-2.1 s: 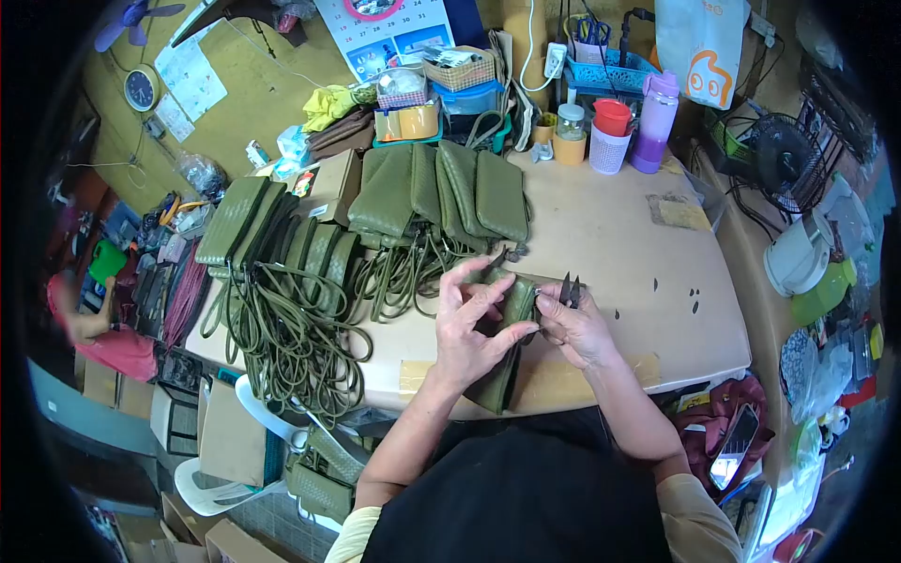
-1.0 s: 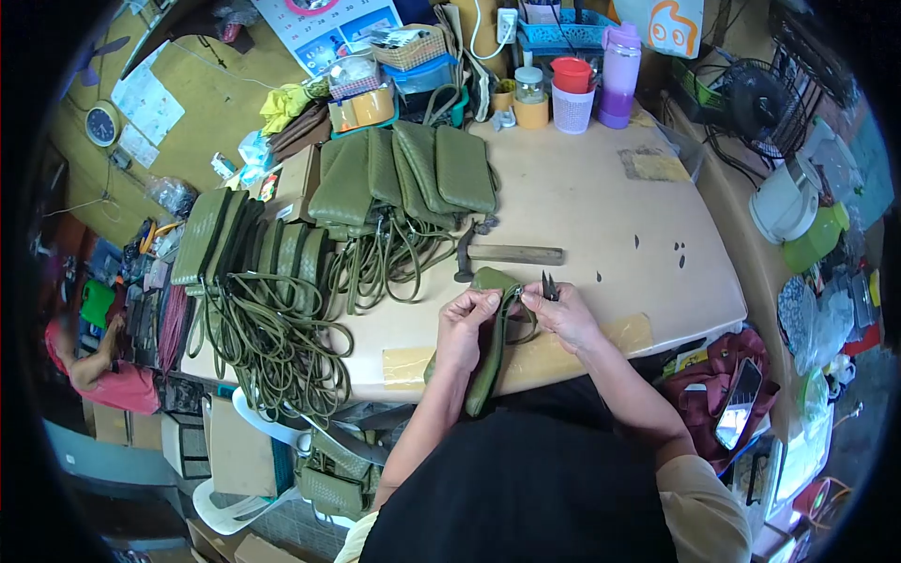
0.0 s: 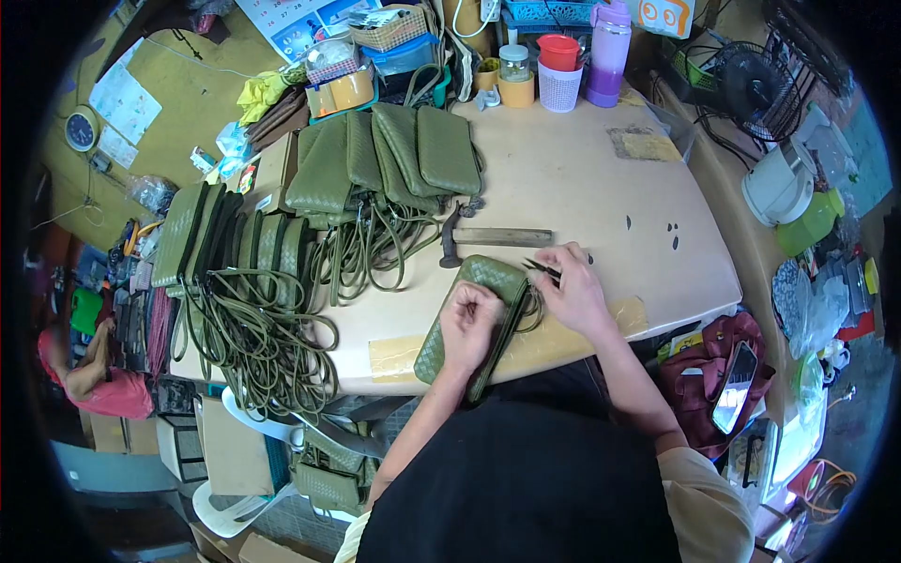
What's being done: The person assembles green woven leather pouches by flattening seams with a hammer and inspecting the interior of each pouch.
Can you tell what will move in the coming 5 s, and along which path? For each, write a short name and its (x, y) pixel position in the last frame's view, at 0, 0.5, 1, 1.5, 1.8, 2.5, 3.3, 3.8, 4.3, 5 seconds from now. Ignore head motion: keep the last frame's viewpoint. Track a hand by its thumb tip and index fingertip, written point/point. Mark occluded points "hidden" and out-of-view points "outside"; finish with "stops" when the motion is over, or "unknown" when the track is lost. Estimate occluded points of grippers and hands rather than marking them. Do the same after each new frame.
green woven leather pouch with wrist strap: (476, 324) (485, 309) (490, 340) (486, 334) (478, 321) (479, 298) (499, 287) (491, 296) (469, 297) (471, 281)
small black thread snips: (545, 270) (546, 298) (525, 281) (516, 313) (508, 318) (502, 299) (507, 270) (500, 288) (497, 311) (483, 292)
left hand: (496, 301)/(488, 297) (465, 315)/(457, 269) (444, 299)/(466, 264) (457, 299)/(456, 275) (431, 286)/(429, 295) (438, 293)/(441, 267) (466, 300)/(459, 263) (469, 300)/(458, 283) (430, 291)/(429, 293) (433, 305)/(432, 308)
right hand: (531, 276)/(542, 262) (508, 293)/(499, 268) (507, 286)/(509, 273) (496, 295)/(500, 283) (491, 300)/(491, 290) (475, 289)/(468, 251) (479, 263)/(485, 262) (487, 282)/(484, 265) (454, 323)/(460, 296) (469, 300)/(482, 276)

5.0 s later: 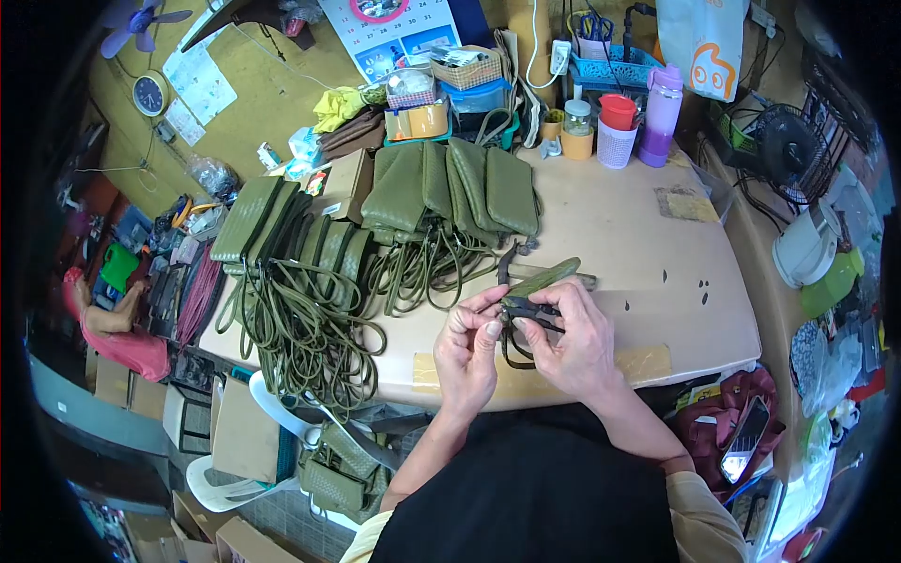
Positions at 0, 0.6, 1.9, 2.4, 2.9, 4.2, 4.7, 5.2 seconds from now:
green woven leather pouch with wrist strap: (529, 304) (518, 315) (541, 365) (533, 380) (535, 382) (525, 381) stops
small black thread snips: (538, 315) (555, 299) (549, 316) (557, 325) (558, 316) (550, 322) (544, 338) (554, 326)
left hand: (495, 319)/(493, 323) (471, 325)/(447, 272) (513, 343)/(515, 297) (505, 333)/(514, 329) (508, 356)/(505, 331) (509, 324)/(506, 334) (511, 325)/(504, 335) (491, 347)/(486, 328)
right hand: (525, 320)/(540, 301) (542, 302)/(540, 288) (535, 325)/(536, 295) (540, 336)/(533, 325) (540, 326)/(537, 331) (536, 326)/(540, 313) (540, 345)/(548, 334) (536, 339)/(537, 328)

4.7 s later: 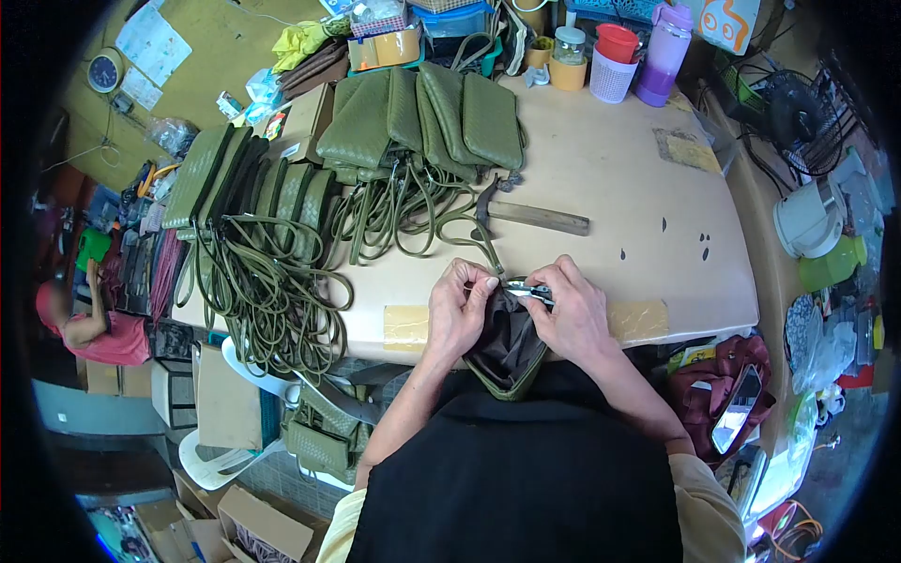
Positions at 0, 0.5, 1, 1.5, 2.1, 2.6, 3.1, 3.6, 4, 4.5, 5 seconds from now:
green woven leather pouch with wrist strap: (507, 341) (510, 340) (512, 339) (511, 340) (515, 336) (516, 338) (517, 353) (516, 352) (514, 348) (515, 347) (523, 333)
small black thread snips: (531, 291) (541, 275) (544, 272) (537, 293) (552, 266) (546, 276) (561, 281) (539, 299) (597, 270) (593, 284) (588, 302)
left hand: (492, 276)/(484, 286) (469, 302)/(463, 279) (491, 298)/(491, 291) (483, 280)/(480, 288) (430, 281)/(432, 288) (488, 296)/(482, 283) (498, 322)/(510, 308) (499, 318)/(504, 281) (489, 315)/(493, 282) (444, 310)/(441, 286) (470, 310)/(470, 319)
right hand: (527, 299)/(536, 287) (521, 290)/(521, 276) (522, 287)/(525, 282) (525, 308)/(527, 280) (535, 272)/(549, 255) (524, 285)/(524, 283) (534, 296)/(530, 299) (529, 298)/(529, 292) (561, 269)/(568, 266) (558, 326)/(549, 315) (570, 279)/(585, 266)

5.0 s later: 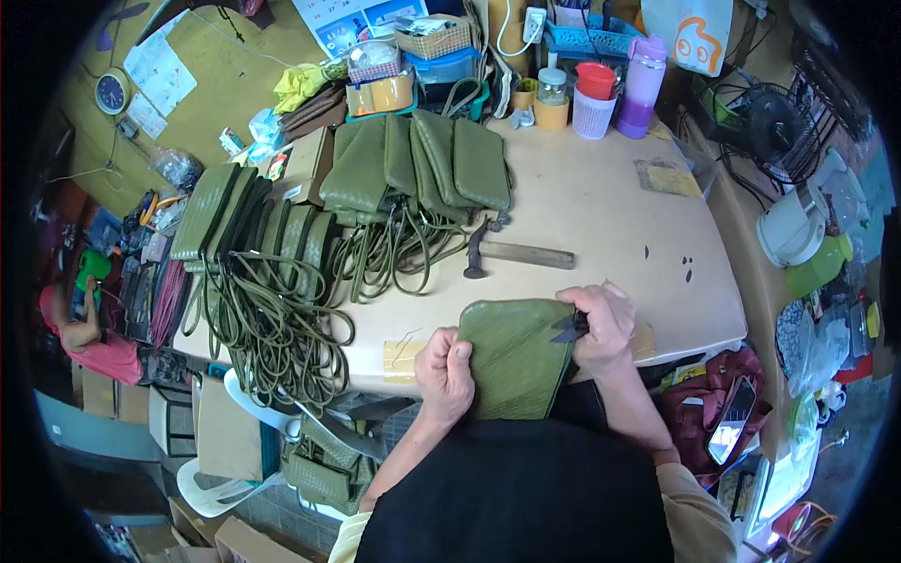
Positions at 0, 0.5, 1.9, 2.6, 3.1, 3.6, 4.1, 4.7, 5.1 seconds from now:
green woven leather pouch with wrist strap: (512, 359) (496, 358) (496, 338) (509, 350) (501, 331) (457, 312) (467, 336) (470, 345) (490, 334)
small black thread snips: (570, 328) (558, 323) (590, 296) (602, 303) (556, 299) (538, 286) (531, 288) (556, 303) (573, 275)
left hand: (463, 341)/(464, 349) (464, 315)/(464, 300) (445, 329)/(435, 316) (440, 324)/(438, 340) (437, 318)/(421, 298) (430, 335)/(434, 302) (410, 325)/(474, 294) (431, 329)/(477, 304) (476, 329)/(478, 302)
right hand: (553, 309)/(566, 295) (535, 334)/(541, 306) (551, 300)/(551, 295) (574, 301)/(579, 307) (514, 315)/(521, 292) (495, 295)/(494, 274) (495, 297)/(492, 285) (512, 300)/(518, 295) (536, 265)/(540, 277)

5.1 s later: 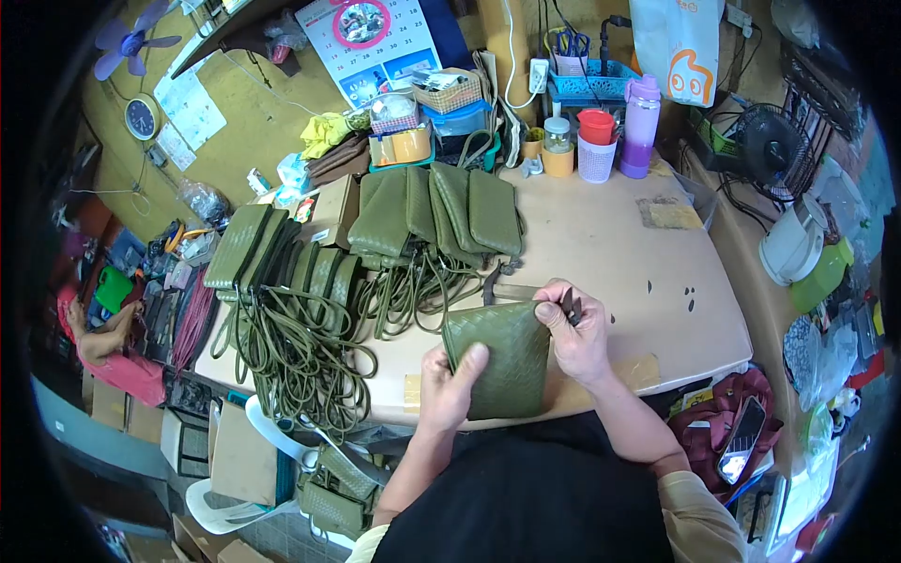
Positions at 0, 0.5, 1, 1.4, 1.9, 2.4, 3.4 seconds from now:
green woven leather pouch with wrist strap: (498, 359) (510, 355) (453, 366) (456, 349) (453, 344) (457, 329) (452, 350)
small black thread snips: (570, 307) (572, 298) (543, 334) (549, 325) (554, 316) (538, 348) (538, 350)
left hand: (486, 354)/(489, 333) (504, 356)/(511, 337) (506, 372)/(512, 348) (517, 365)/(496, 341) (509, 358)/(501, 338) (506, 336)/(497, 326) (483, 323)/(485, 335)
right hand: (538, 299)/(542, 310) (547, 302)/(544, 306) (505, 347)/(523, 323) (529, 342)/(532, 333) (527, 337)/(524, 321) (514, 347)/(527, 349) (515, 353)/(525, 348)

